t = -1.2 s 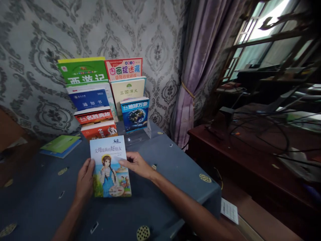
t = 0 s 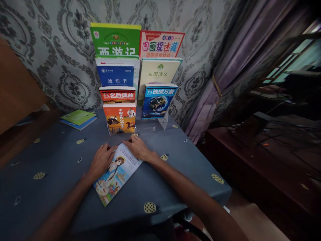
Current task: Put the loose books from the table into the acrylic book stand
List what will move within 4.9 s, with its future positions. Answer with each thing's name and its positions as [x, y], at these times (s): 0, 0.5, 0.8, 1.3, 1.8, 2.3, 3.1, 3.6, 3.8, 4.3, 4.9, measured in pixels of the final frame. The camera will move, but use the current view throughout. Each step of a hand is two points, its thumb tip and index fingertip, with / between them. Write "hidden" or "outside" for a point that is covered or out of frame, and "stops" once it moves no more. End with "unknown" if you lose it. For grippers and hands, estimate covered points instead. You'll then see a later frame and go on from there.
left hand: [114, 152]/[117, 147] [116, 152]/[120, 147] [124, 152]/[126, 144] [134, 160]/[138, 154] [137, 165]/[144, 162] [127, 155]/[132, 154] [125, 155]/[131, 155] [123, 153]/[128, 151] [118, 145]/[124, 145] [106, 140]/[116, 142] [108, 141]/[117, 145]
right hand: [126, 146]/[122, 143] [131, 148]/[126, 145] [132, 147]/[126, 145] [132, 145]/[129, 147] [132, 146]/[129, 147] [134, 155]/[130, 148] [125, 197]/[122, 178] [101, 234]/[99, 203] [97, 232]/[95, 202] [89, 203]/[86, 187] [91, 203]/[86, 192]

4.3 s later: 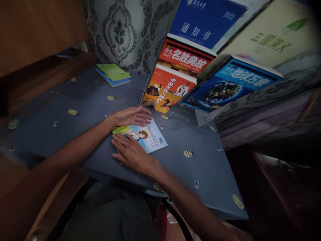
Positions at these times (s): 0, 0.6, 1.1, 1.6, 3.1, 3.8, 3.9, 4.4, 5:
light blue book with a girl on the cover: [139, 139] [139, 139] [138, 140] [140, 140] [155, 140] [153, 141] stops
left hand: [143, 107]/[150, 114] [143, 109]/[149, 118] [144, 112]/[149, 116] [140, 121]/[137, 121] [138, 138]/[138, 143] [142, 136]/[146, 134] [142, 137]/[143, 135] [143, 137]/[149, 129] [163, 139]/[168, 131]
right hand: [111, 156]/[109, 141] [112, 156]/[109, 145] [122, 179]/[112, 169] [126, 186]/[116, 177] [157, 144]/[154, 134] [131, 125]/[132, 117] [134, 124]/[134, 117] [163, 125]/[157, 118] [175, 120]/[166, 115]

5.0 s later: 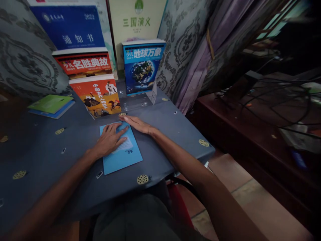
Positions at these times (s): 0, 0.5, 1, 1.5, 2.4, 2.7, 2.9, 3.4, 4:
light blue book with a girl on the cover: [119, 146] [119, 144] [119, 146] [117, 146] [118, 147] [120, 146] [121, 140] [111, 122] [136, 87]
left hand: [126, 138]/[128, 128] [133, 161]/[142, 153] [122, 154]/[131, 148] [100, 140]/[110, 137] [109, 155]/[125, 153] [104, 153]/[121, 149] [107, 148]/[116, 141] [99, 122]/[101, 123] [124, 94]/[121, 91]
right hand: [123, 117]/[117, 116] [123, 119]/[117, 118] [117, 133]/[115, 124] [103, 165]/[104, 148] [130, 182]/[123, 159] [133, 184]/[124, 158] [136, 173]/[128, 151] [121, 127]/[120, 125] [148, 91]/[153, 79]

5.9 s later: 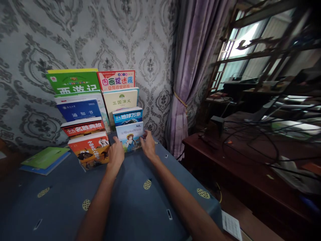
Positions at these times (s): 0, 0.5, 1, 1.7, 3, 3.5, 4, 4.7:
left hand: [120, 143]/[116, 139] [119, 143]/[117, 141] [119, 145]/[118, 141] [123, 153]/[124, 151] [58, 171]/[60, 168] [57, 162]/[55, 159] [65, 161]/[62, 158] [54, 166]/[52, 162]
right hand: [141, 138]/[143, 131] [141, 139]/[139, 137] [140, 140]/[136, 138] [138, 141]/[134, 141] [131, 154]/[129, 153] [128, 159]/[127, 159] [128, 160]/[126, 160] [128, 160]/[125, 161]

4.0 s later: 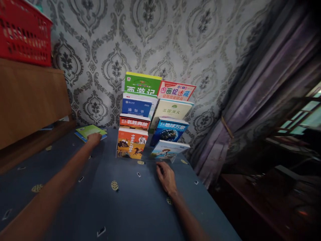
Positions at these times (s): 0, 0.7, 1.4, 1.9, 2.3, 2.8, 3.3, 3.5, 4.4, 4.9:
thin lime green book: [92, 132] [92, 132] [86, 174] [91, 196] [121, 208] [123, 207] [122, 206] [121, 207] outside [113, 239]
left hand: [102, 141]/[101, 137] [95, 141]/[94, 137] [103, 186]/[107, 182] [89, 176]/[89, 172] [117, 193]/[121, 187] [126, 195]/[132, 185] [106, 198]/[110, 186] [106, 203]/[108, 185] outside/[100, 226] [82, 215]/[102, 196]
right hand: [158, 166]/[154, 165] [157, 166]/[153, 166] [155, 168]/[151, 166] [146, 171]/[142, 169] [103, 199]/[110, 174] [130, 199]/[135, 177] [132, 198]/[134, 178] [131, 198]/[133, 180] outside/[139, 235] outside

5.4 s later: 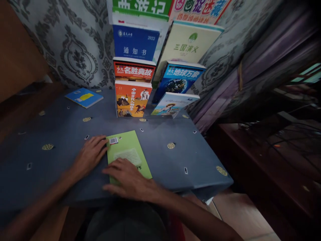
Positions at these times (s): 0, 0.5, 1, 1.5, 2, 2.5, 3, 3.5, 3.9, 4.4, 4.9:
thin lime green book: [127, 157] [127, 161] [127, 161] [129, 162] [128, 160] [128, 160] [128, 158] [127, 156] [127, 159] [126, 171] [112, 153]
left hand: [106, 147]/[110, 141] [107, 157]/[112, 146] [110, 158]/[113, 145] [130, 146]/[131, 136] [137, 148]/[141, 141] [142, 170]/[150, 162] [143, 182]/[153, 176] [137, 183]/[149, 178] [142, 195]/[145, 170] [124, 198]/[139, 185] [91, 173]/[99, 160]
right hand: [102, 186]/[102, 169] [96, 157]/[101, 138] [123, 147]/[124, 131] [138, 130]/[130, 126] [139, 130]/[130, 127] [139, 130]/[130, 127] [132, 137]/[128, 131] [108, 160]/[100, 150] [116, 142]/[112, 134] [120, 154]/[117, 142] [143, 140]/[134, 134]

